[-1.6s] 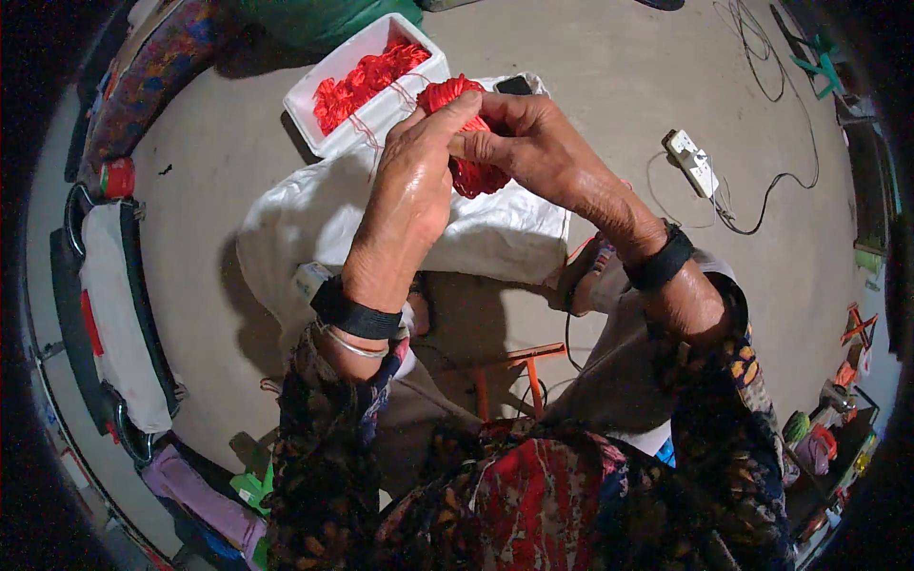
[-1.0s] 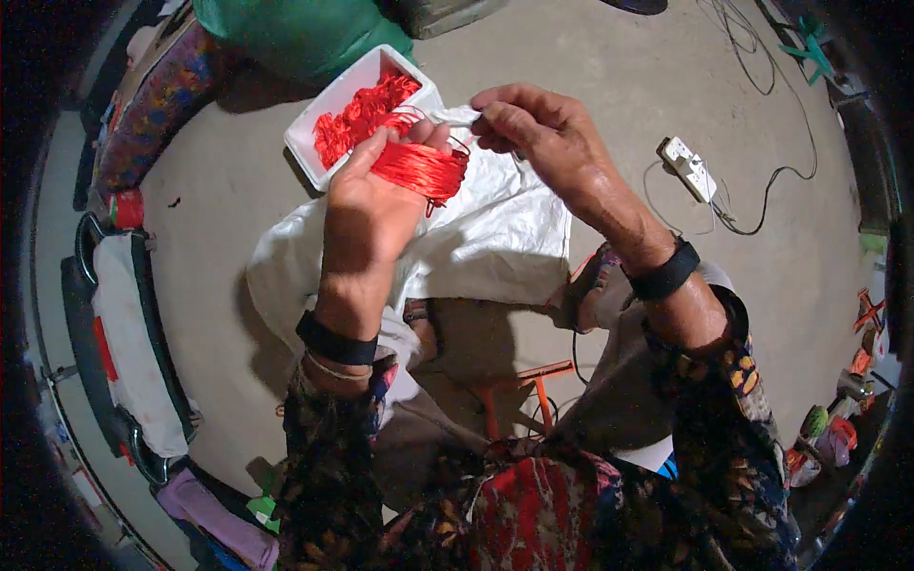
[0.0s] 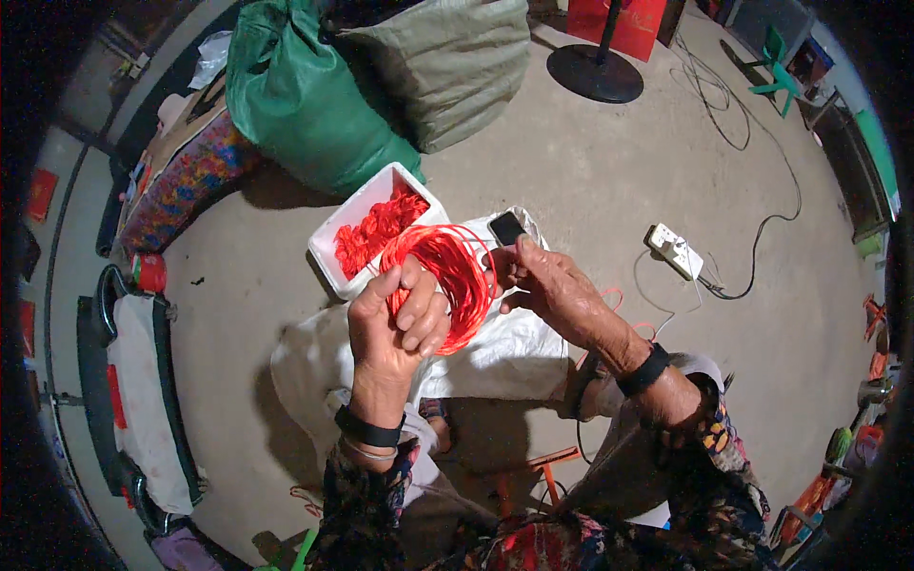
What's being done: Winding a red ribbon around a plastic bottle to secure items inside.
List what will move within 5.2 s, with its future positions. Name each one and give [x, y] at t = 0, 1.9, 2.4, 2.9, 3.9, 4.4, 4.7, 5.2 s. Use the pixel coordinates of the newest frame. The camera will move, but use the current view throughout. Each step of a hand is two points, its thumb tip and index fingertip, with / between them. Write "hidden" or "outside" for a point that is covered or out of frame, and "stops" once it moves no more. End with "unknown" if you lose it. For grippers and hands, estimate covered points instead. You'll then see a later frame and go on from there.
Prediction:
coil of red ribbon: [443, 285] [431, 295] [413, 288] [411, 291] [361, 296] [367, 288] [379, 290] [431, 316]
left hand: [389, 261]/[403, 289] [419, 265]/[439, 264] [381, 261]/[403, 267] [366, 270]/[386, 304] [303, 297]/[329, 328] [363, 311]/[372, 320] [375, 302]/[380, 319] [416, 304]/[422, 332]
right hand: [521, 245]/[490, 264] [551, 231]/[544, 243] [588, 203]/[574, 211] [599, 203]/[589, 208] [659, 198]/[648, 202] [694, 189]/[680, 190] [695, 192]/[679, 191] [682, 189]/[678, 201]

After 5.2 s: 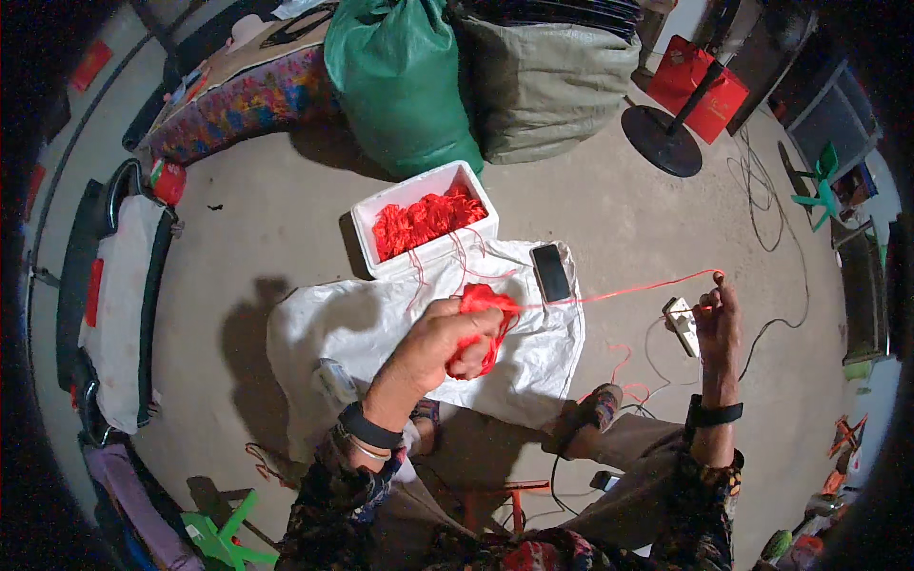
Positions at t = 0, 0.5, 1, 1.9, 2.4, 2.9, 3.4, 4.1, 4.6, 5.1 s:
coil of red ribbon: [486, 323] [455, 304] [441, 297] [504, 302] [507, 301] [518, 306] [548, 304] [558, 294] [561, 290] [557, 285]
left hand: [492, 309]/[486, 338] [442, 262]/[453, 285] [433, 257]/[444, 264] [529, 293]/[538, 290] [539, 294]/[543, 291] [562, 306]/[561, 302] [473, 286]/[483, 296] [549, 367]/[523, 337] [538, 342]/[534, 338] [561, 392]/[562, 383]
right hand: [727, 276]/[720, 284] [627, 316]/[619, 324] [598, 322]/[595, 312] [517, 334]/[515, 310] [523, 332]/[519, 312] [541, 327]/[532, 316] [581, 293]/[568, 304] [608, 280]/[593, 294] [600, 275]/[587, 292] [608, 277]/[589, 285]

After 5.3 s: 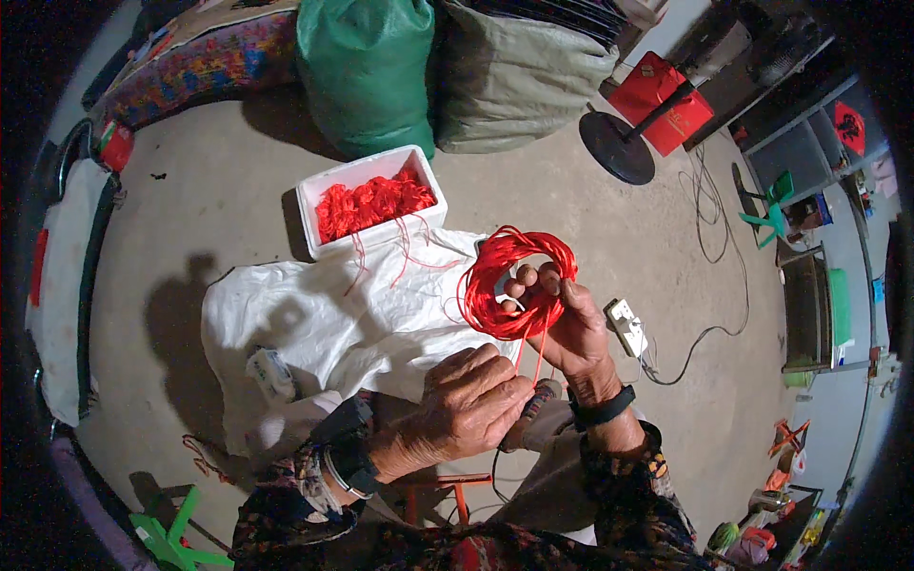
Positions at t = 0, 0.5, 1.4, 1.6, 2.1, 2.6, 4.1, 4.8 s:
coil of red ribbon: [518, 283] [521, 282] [512, 291] [514, 291] [517, 290] [516, 289] [494, 312] [493, 305]
left hand: [521, 395]/[524, 386] [504, 375]/[494, 367] [489, 328]/[481, 324] [490, 328]/[480, 324] [484, 343]/[476, 337] [468, 331]/[457, 327] [452, 285]/[443, 285] [496, 322]/[483, 313]
right hand: [572, 280]/[553, 287] [577, 285]/[527, 275] [554, 290]/[517, 279] [561, 286]/[527, 290] [559, 285]/[524, 292] [566, 280]/[531, 284] [537, 300]/[507, 307] [509, 310]/[487, 309]

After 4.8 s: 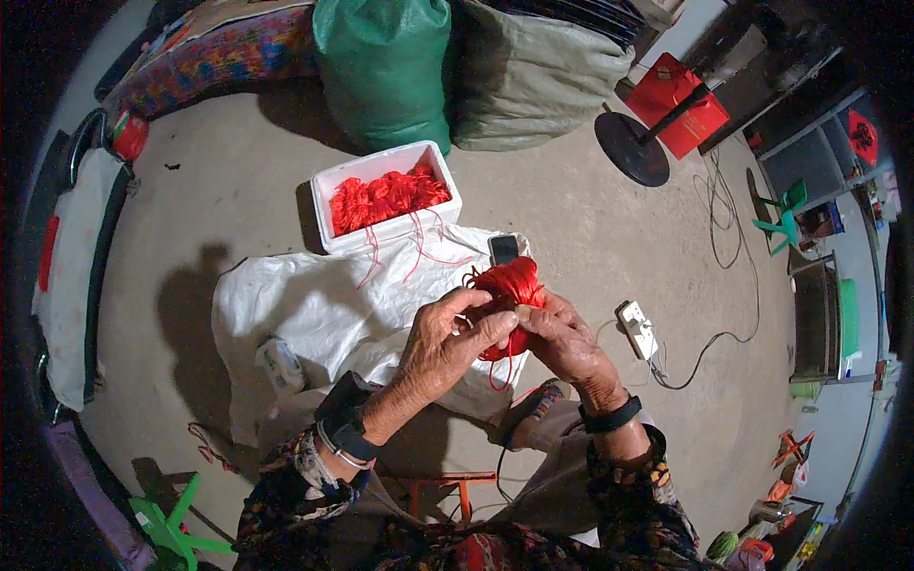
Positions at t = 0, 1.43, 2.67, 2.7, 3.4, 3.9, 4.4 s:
coil of red ribbon: [507, 301] [499, 310] [497, 316] stops
right hand: [523, 307]/[501, 305] [503, 321]/[488, 313] [501, 326]/[486, 318] [501, 326]/[486, 318] [500, 330]/[485, 316] [499, 331]/[486, 324] [499, 339]/[486, 327]

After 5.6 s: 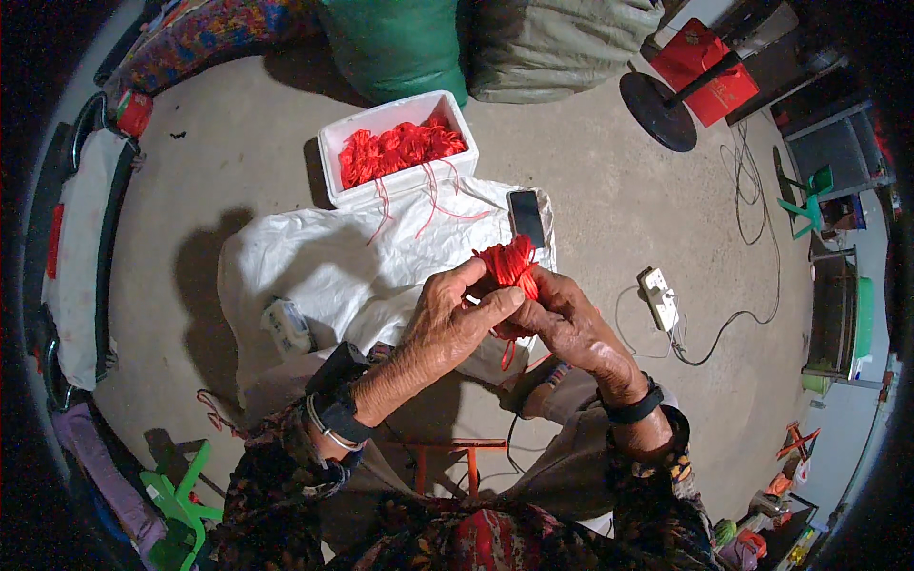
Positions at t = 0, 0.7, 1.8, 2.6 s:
coil of red ribbon: [510, 283] [510, 283] [503, 263] [515, 335]
left hand: [523, 290]/[516, 274] [523, 294]/[514, 275] [514, 285]/[510, 286] [523, 363]/[547, 287]
right hand: [509, 303]/[497, 287] [509, 303]/[497, 287] [492, 307]/[489, 267] [517, 328]/[505, 328]

